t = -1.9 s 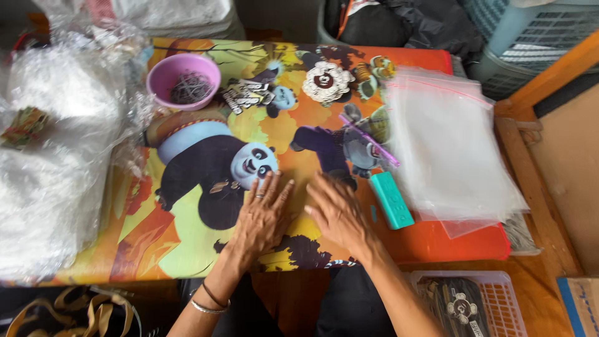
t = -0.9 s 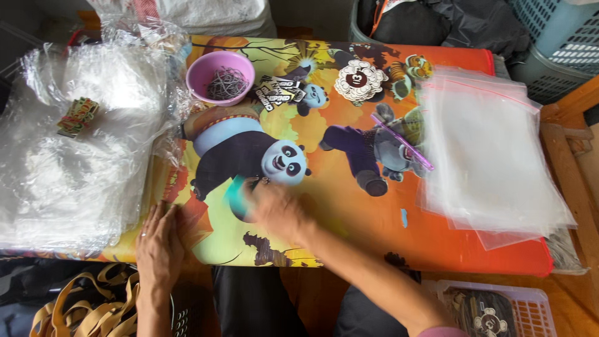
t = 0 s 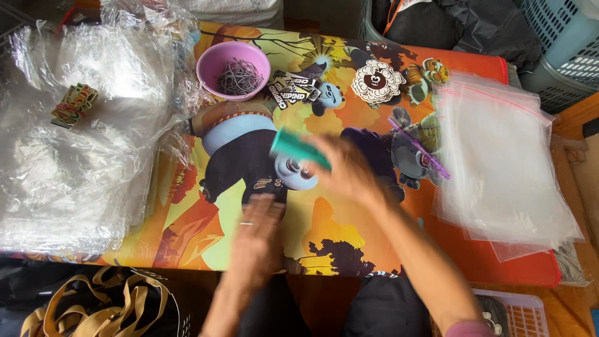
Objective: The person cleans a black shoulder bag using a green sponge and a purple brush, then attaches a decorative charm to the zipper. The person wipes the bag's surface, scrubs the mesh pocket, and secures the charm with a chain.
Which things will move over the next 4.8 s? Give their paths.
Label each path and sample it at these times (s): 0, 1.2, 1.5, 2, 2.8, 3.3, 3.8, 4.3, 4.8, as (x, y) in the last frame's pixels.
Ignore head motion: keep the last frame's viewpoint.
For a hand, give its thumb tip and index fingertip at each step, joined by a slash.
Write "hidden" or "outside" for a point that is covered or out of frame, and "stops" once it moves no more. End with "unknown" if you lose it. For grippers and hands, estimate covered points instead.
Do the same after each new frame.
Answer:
teal rectangular sponge block: (299, 152) (459, 263) (493, 272) (405, 115) (395, 258) (382, 229) (387, 158) (420, 163) hidden
thin purple pen-like brush: (419, 148) (419, 148) (433, 153) (433, 152) (434, 150) (434, 150) (434, 150) hidden hidden
left hand: (268, 236)/(280, 206) (399, 155)/(422, 137) (424, 153)/(431, 149) (329, 172)/(325, 146) (325, 172)/(320, 146) (327, 221)/(313, 188) (331, 241)/(315, 208) (328, 242)/(312, 209) (317, 264)/(307, 236)
right hand: (304, 163)/(301, 138) (427, 283)/(430, 252) (457, 291)/(462, 263) (391, 129)/(387, 105) (382, 279)/(383, 244) (370, 241)/(381, 206) (380, 163)/(401, 152) (411, 169)/(431, 162) (344, 193)/(346, 197)

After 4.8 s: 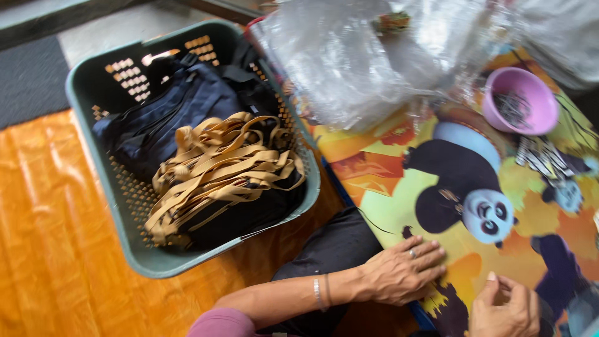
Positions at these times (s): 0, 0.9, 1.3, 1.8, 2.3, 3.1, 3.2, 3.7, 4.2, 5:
black shoulder bag with tan strap: (245, 215) (226, 215) (228, 210) (239, 202) (238, 201) (236, 204) (230, 205) (233, 202) (247, 224) (320, 271)
left hand: (433, 294)/(444, 268) (174, 229)/(176, 225) (174, 216)/(176, 210) (178, 195)/(175, 190) (196, 197)/(192, 184) (191, 191)/(190, 181) (184, 186)/(184, 177) (165, 179)/(174, 171) (229, 215)/(224, 143) (269, 250)/(240, 235)
right hand: (497, 274)/(497, 280) (256, 192)/(259, 176) (268, 176)/(273, 174) (279, 162)/(282, 161) (265, 167)/(267, 160) (271, 170)/(277, 154) (267, 183)/(271, 160) (271, 165)/(276, 140) (274, 180)/(271, 155) (386, 233)/(378, 201)

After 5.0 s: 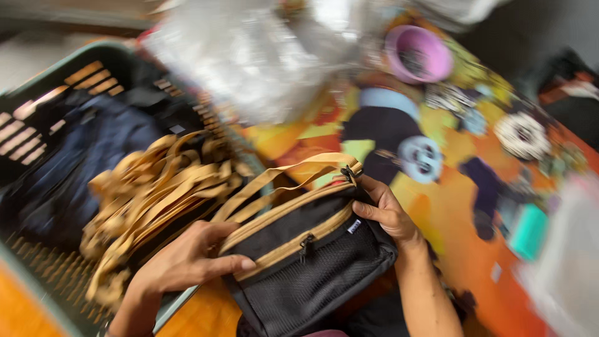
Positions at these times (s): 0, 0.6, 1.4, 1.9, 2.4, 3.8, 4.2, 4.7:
black shoulder bag with tan strap: (309, 262) (450, 211) (437, 212) (437, 212) (438, 212) (437, 216) (457, 206) (466, 191)
left hand: (255, 262)/(220, 260) (434, 161)/(430, 143) (416, 171)/(416, 153) (415, 171)/(418, 154) (416, 171)/(419, 153) (410, 171)/(419, 157) (412, 183)/(408, 174) (453, 261)/(420, 244)
right hand: (355, 205)/(338, 179) (487, 213)/(503, 204) (477, 223)/(492, 216) (476, 221)/(489, 214) (482, 221)/(491, 215) (475, 216)/(488, 197) (507, 183)/(509, 177) (479, 183)/(507, 159)

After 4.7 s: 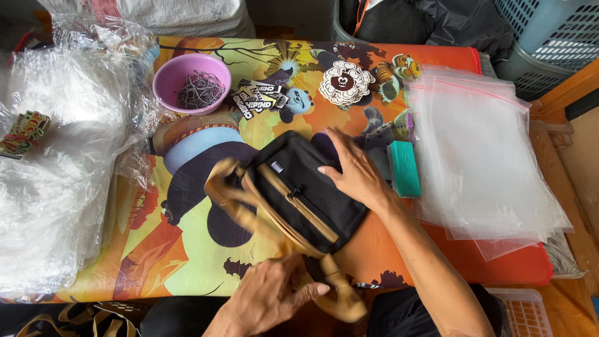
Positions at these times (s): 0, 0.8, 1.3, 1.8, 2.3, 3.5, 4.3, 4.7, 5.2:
black shoulder bag with tan strap: (307, 193) (297, 169) (300, 172) (301, 180) (303, 179) (297, 171) (291, 204) (294, 191) (297, 189)
left hand: (327, 287)/(296, 284) (279, 211)/(282, 209) (267, 204)/(274, 199) (270, 207)/(281, 200) (271, 205)/(280, 189) (271, 297)/(263, 293) (259, 252)/(252, 239) (281, 223)/(278, 227) (310, 238)/(309, 215)
right hand: (322, 167)/(325, 130) (353, 204)/(347, 204) (353, 197)/(345, 191) (368, 249)/(363, 217) (376, 228)/(369, 230) outside/(263, 261) (384, 293)/(372, 293) (372, 283)/(361, 283) (324, 225)/(317, 228)

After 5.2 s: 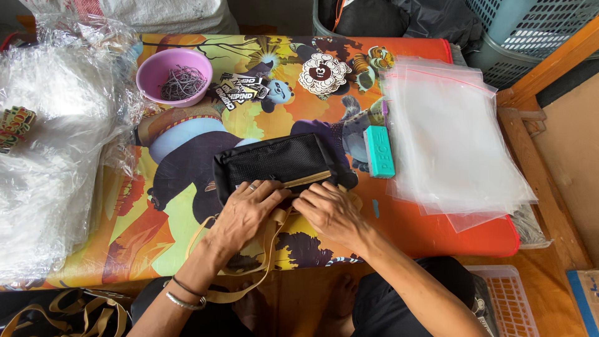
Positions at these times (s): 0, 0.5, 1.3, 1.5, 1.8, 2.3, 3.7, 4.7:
black shoulder bag with tan strap: (276, 170) (274, 174) (274, 177) (276, 177) (274, 177) (275, 178) (297, 173) (295, 175)
left hand: (287, 212)/(288, 193) (276, 227)/(270, 226) (292, 200)/(293, 200) (297, 202)/(297, 202) (299, 204)/(301, 203) (331, 240)/(305, 222) (273, 210)/(266, 195) (263, 225)/(255, 208)
right hand: (304, 205)/(298, 208) (354, 207)/(339, 206) (344, 211)/(330, 199) (327, 209)/(327, 202) (320, 204)/(328, 197) (328, 194)/(330, 198) (341, 191)/(343, 189) (347, 200)/(352, 191)

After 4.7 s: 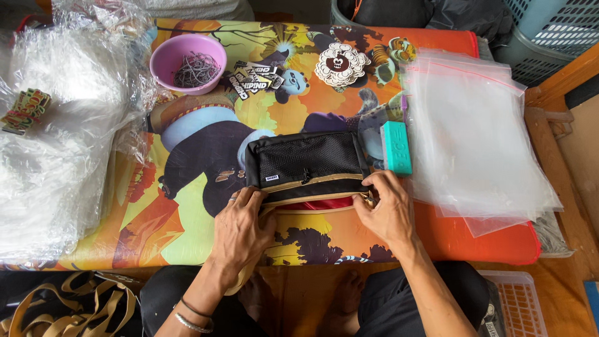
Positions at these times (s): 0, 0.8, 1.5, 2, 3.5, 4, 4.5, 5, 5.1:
left hand: (272, 217)/(265, 200) (264, 203)/(260, 197) (248, 241)/(265, 230) (258, 233)/(269, 230) (269, 209)/(274, 204) (270, 205)/(275, 202) (279, 208)/(278, 205) (272, 199)/(268, 192) (269, 209)/(264, 195)
right hand: (359, 196)/(365, 188) (360, 193)/(362, 191) (363, 194)/(365, 189) (359, 192)/(363, 189) (349, 195)/(359, 191) (334, 198)/(354, 195) (325, 203)/(329, 197) (339, 191)/(343, 193) (343, 192)/(342, 189)

